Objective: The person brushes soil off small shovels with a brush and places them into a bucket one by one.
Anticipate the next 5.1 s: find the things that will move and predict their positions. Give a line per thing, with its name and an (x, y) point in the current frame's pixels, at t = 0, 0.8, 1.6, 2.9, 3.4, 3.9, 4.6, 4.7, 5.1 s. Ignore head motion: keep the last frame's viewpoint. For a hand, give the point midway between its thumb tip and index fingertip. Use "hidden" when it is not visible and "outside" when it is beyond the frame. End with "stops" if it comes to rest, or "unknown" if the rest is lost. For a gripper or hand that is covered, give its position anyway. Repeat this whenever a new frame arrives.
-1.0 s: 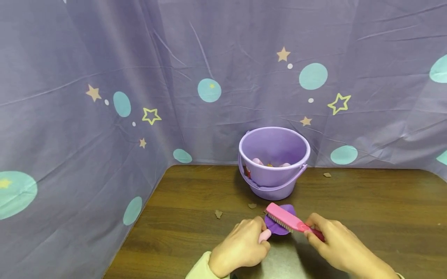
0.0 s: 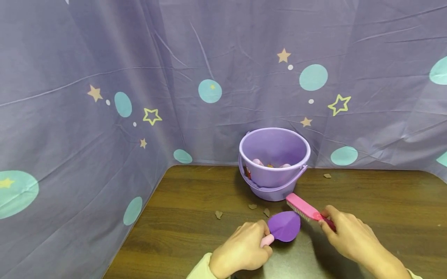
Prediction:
pink scrub brush: (308, 210) (316, 205) (315, 205) (289, 218) (292, 218) (301, 215) (293, 215) stops
left hand: (261, 245) (262, 241) (264, 241) (263, 233) (262, 230) stops
right hand: (315, 221) (323, 218) (322, 217) (302, 233) (305, 233) (311, 228) (304, 229) (303, 231) (303, 232)

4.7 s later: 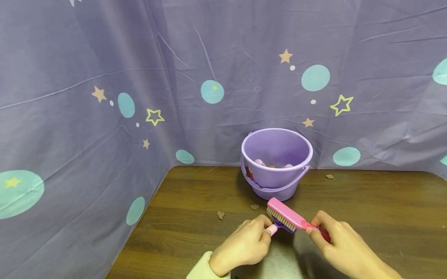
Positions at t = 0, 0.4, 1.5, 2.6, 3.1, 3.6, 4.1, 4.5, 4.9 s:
small purple shovel with pink handle: (279, 226) (278, 224) (283, 222) (281, 226) (283, 224) (284, 223) (288, 221) (287, 218) (287, 216)
pink scrub brush: (291, 216) (293, 217) (307, 215) (293, 217) (303, 215) (308, 213) (316, 211) (319, 208) (326, 206)
right hand: (305, 232) (306, 233) (315, 227) (305, 232) (312, 228) (317, 225) (328, 227) (329, 223) (337, 220)

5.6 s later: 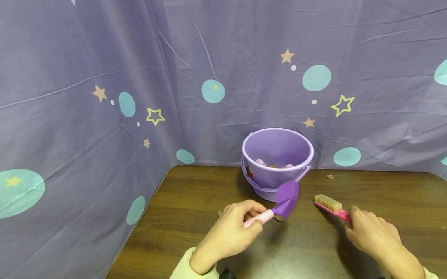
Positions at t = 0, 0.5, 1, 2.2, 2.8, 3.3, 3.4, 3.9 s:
small purple shovel with pink handle: (281, 205) (276, 194) (271, 179) (281, 159) hidden hidden hidden hidden
left hand: (259, 219) (257, 211) (254, 196) (271, 161) (278, 163) (278, 161) (279, 159) unknown
right hand: (345, 223) (336, 228) (333, 229) stops

